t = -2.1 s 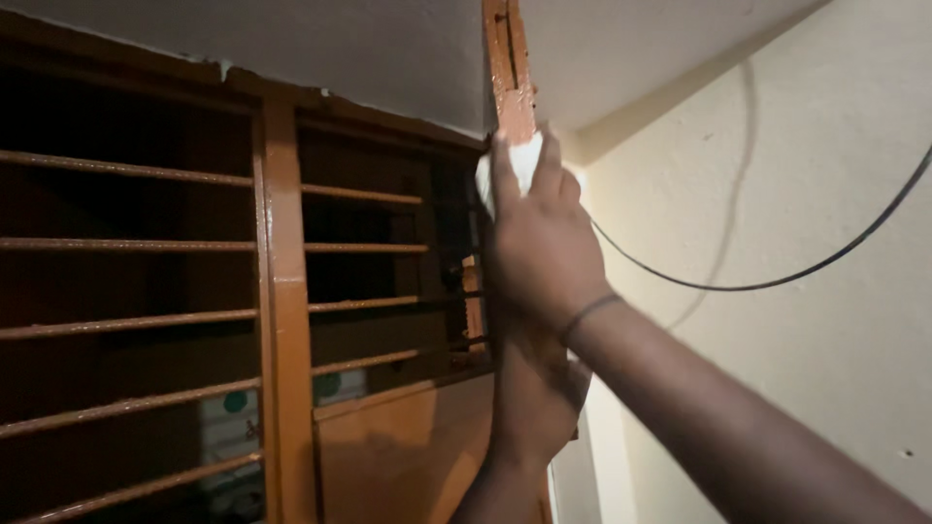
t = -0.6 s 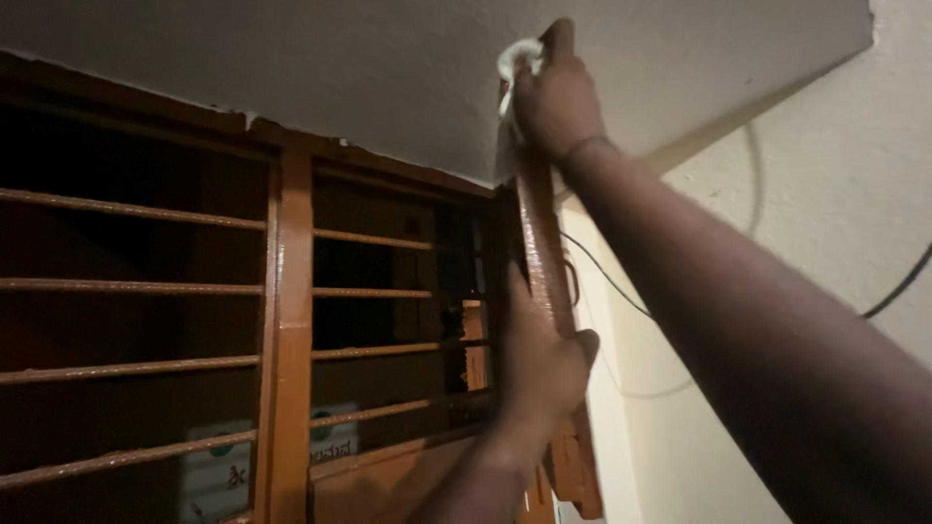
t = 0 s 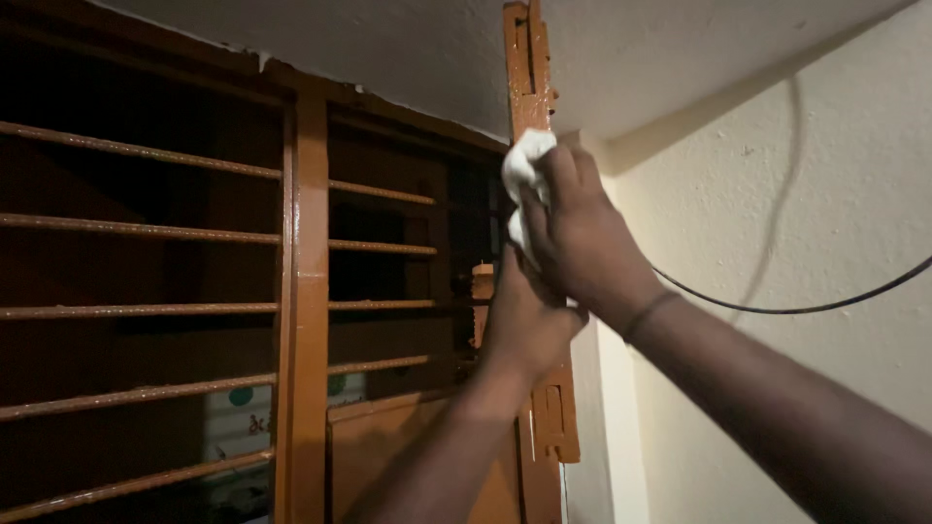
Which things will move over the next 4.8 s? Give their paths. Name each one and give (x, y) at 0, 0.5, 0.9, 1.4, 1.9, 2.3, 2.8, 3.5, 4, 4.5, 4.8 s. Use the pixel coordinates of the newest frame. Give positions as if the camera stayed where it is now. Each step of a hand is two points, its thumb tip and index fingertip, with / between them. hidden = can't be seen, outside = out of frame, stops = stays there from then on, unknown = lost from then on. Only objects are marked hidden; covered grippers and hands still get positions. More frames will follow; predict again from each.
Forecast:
white cleaning cloth: (526, 175) (519, 133) (561, 208) (612, 358) (648, 319) (684, 256) (708, 275) (736, 369) (620, 283) (645, 127) (712, 286)
brown wooden window shutter: (533, 255) (536, 251) (563, 255) (575, 245) (589, 260) (603, 250) (606, 230) (614, 226) (607, 218) (613, 221) (628, 224)
left hand: (591, 307)/(544, 205) (606, 358)/(505, 264) (600, 405)/(548, 261) (633, 145)/(561, 88) (660, 165)/(570, 95) (690, 158)/(596, 91) (711, 142)/(611, 85) (683, 287)/(656, 240) (594, 267)/(566, 227) (688, 116)/(644, 82) (757, 304)/(731, 249)
right hand: (526, 186)/(543, 162) (522, 132)/(530, 98) (562, 223)/(592, 161) (604, 378)/(614, 332) (646, 331)/(663, 289) (688, 241)/(703, 219) (710, 278)/(728, 253) (720, 365)/(733, 316) (666, 290)/(715, 244) (713, 285)/(719, 254) (802, 260)/(755, 266)

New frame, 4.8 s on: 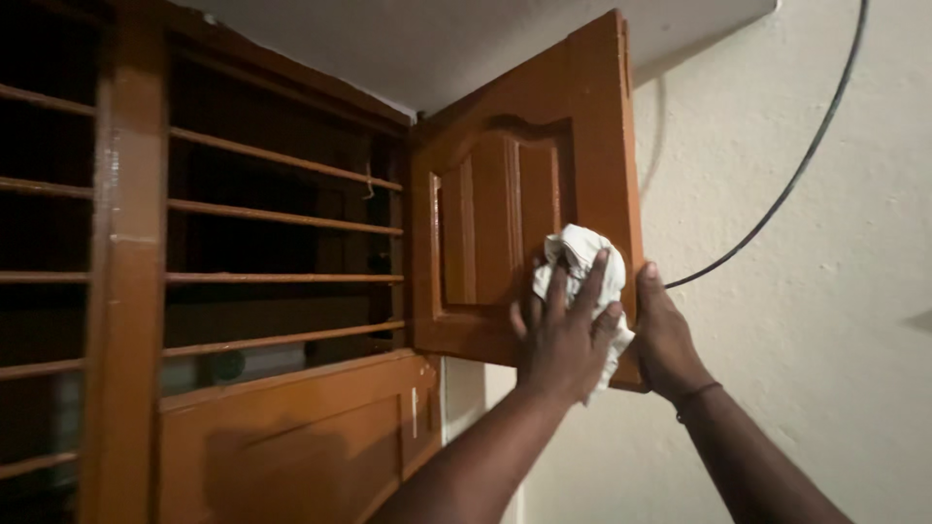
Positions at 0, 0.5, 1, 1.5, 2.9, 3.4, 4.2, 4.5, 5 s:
white cleaning cloth: (582, 284) (580, 188) (600, 155) (615, 234) (609, 40) (591, 31) (534, 80) (629, 64) (517, 107)
brown wooden window shutter: (517, 218) (521, 214) (534, 209) (522, 217) (541, 214) (545, 203) (530, 202) (534, 203) (531, 195)
left hand: (616, 303)/(600, 251) (618, 212)/(605, 161) (631, 166)/(620, 117) (622, 278)/(655, 234) outside outside (568, 73)/(539, 46) (655, 100)/(663, 50) (540, 109)/(516, 84)
right hand: (653, 266)/(618, 267) (617, 300)/(608, 277) (641, 309)/(632, 291) (629, 316)/(615, 291) (620, 179)/(657, 163) (612, 170)/(640, 169) (609, 176)/(624, 164) (614, 178)/(627, 166) (601, 177)/(621, 165)

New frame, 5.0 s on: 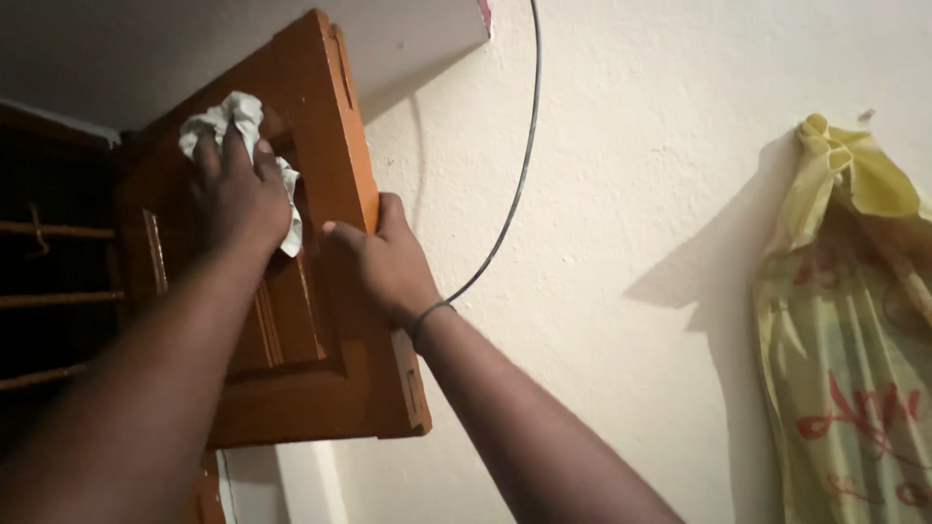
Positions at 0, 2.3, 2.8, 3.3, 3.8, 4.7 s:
white cleaning cloth: (240, 146) hidden hidden hidden (296, 163) (315, 209)
brown wooden window shutter: (255, 247) (278, 268) (275, 265) (279, 273) (277, 259) (292, 266)
right hand: (330, 222)/(359, 207) (347, 228)/(373, 207) (344, 231)/(369, 209) (354, 229)/(374, 206) (371, 223)/(391, 201) (372, 226)/(394, 205)

